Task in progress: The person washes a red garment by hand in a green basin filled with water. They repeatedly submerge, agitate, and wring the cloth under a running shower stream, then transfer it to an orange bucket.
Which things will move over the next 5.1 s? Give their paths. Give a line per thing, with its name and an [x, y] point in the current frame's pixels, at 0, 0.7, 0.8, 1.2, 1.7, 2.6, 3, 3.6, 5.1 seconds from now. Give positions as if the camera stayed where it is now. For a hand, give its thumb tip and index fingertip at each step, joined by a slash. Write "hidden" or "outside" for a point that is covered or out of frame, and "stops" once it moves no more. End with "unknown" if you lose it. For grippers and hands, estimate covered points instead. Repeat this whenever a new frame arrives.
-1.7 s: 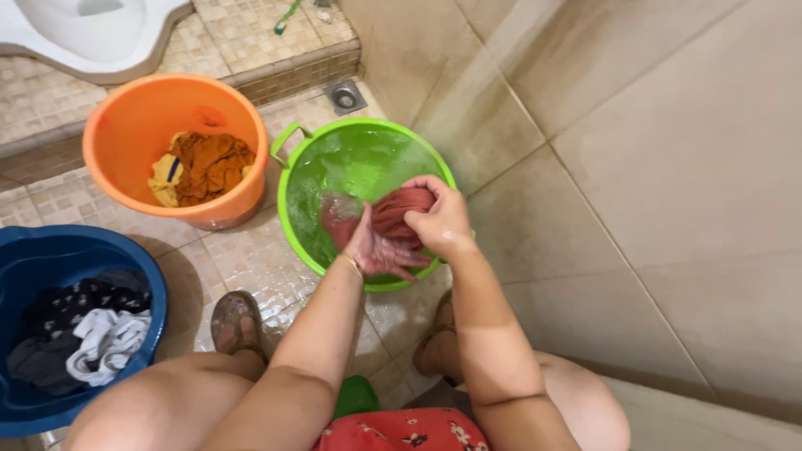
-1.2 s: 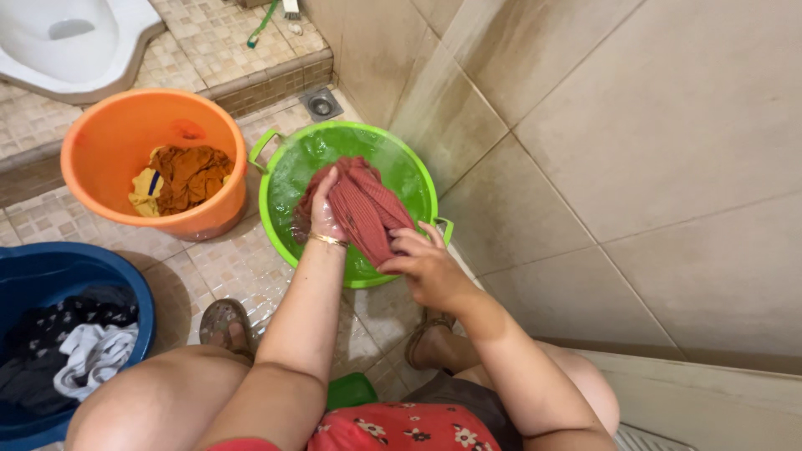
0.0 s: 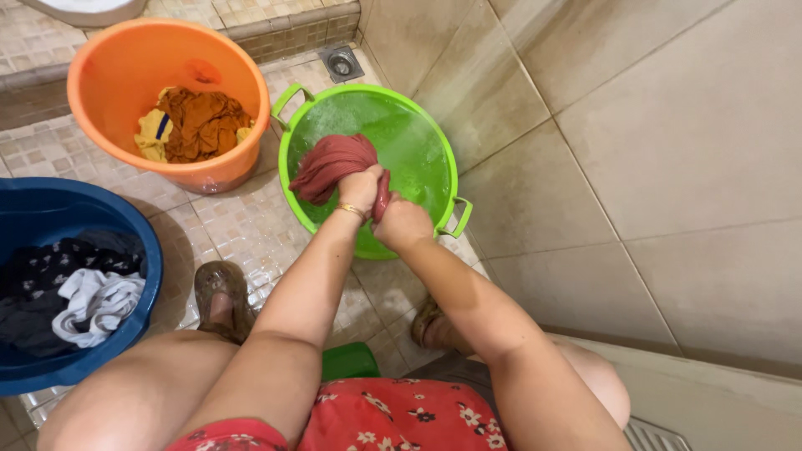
red ribbed garment: [345, 169] [358, 180] [362, 181] [370, 188] [348, 171] [396, 204] [380, 188] [343, 177] [317, 145]
left hand: [381, 166]/[379, 173] [346, 145]/[367, 150] [348, 148]/[369, 148] [362, 152]/[382, 160] [387, 166]/[383, 164] [387, 217]/[402, 144] [394, 194]/[384, 159] [359, 178]/[340, 146] [342, 156]/[323, 114]
right hand: [375, 224]/[391, 203] [430, 205]/[404, 212] [407, 207]/[380, 211] [418, 219]/[352, 219] [374, 237]/[389, 226] [423, 178]/[392, 201] [450, 187]/[386, 217] [509, 190]/[428, 186] [391, 212]/[402, 199]

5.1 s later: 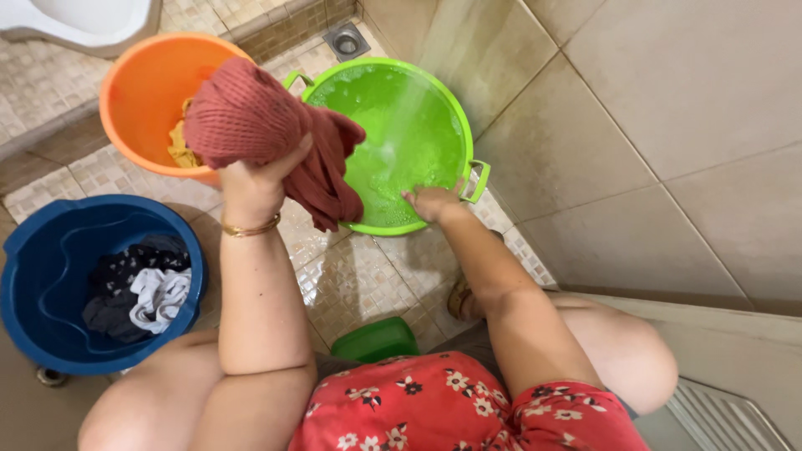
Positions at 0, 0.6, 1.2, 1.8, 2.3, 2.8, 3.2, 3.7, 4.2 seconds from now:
red ribbed garment: [278, 138] [293, 133] [337, 118] [331, 155] [330, 130] [319, 139] [314, 138] [309, 142] [333, 156]
left hand: [307, 145]/[278, 104] [320, 136]/[291, 96] [334, 105]/[341, 51] [334, 135]/[322, 104] [317, 159]/[334, 108] [325, 133]/[343, 108] [306, 127]/[330, 102] [313, 159]/[338, 99] [327, 170]/[342, 114]
right hand: [405, 192]/[418, 177] [428, 176]/[427, 165] [352, 133]/[326, 119] [320, 210]/[330, 194] [329, 185]/[365, 134] [358, 214]/[404, 141] [375, 184]/[362, 173] [382, 170]/[390, 139] [391, 166]/[375, 135]

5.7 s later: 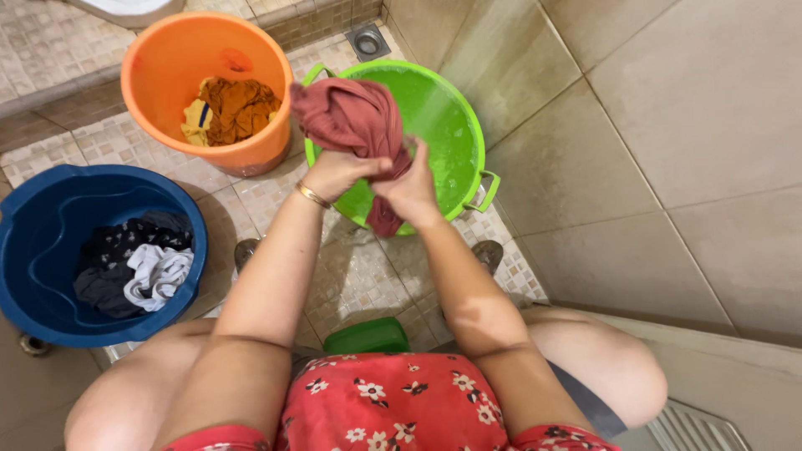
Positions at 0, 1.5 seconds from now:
right hand: [366, 183]/[406, 137] [354, 215]/[359, 193]

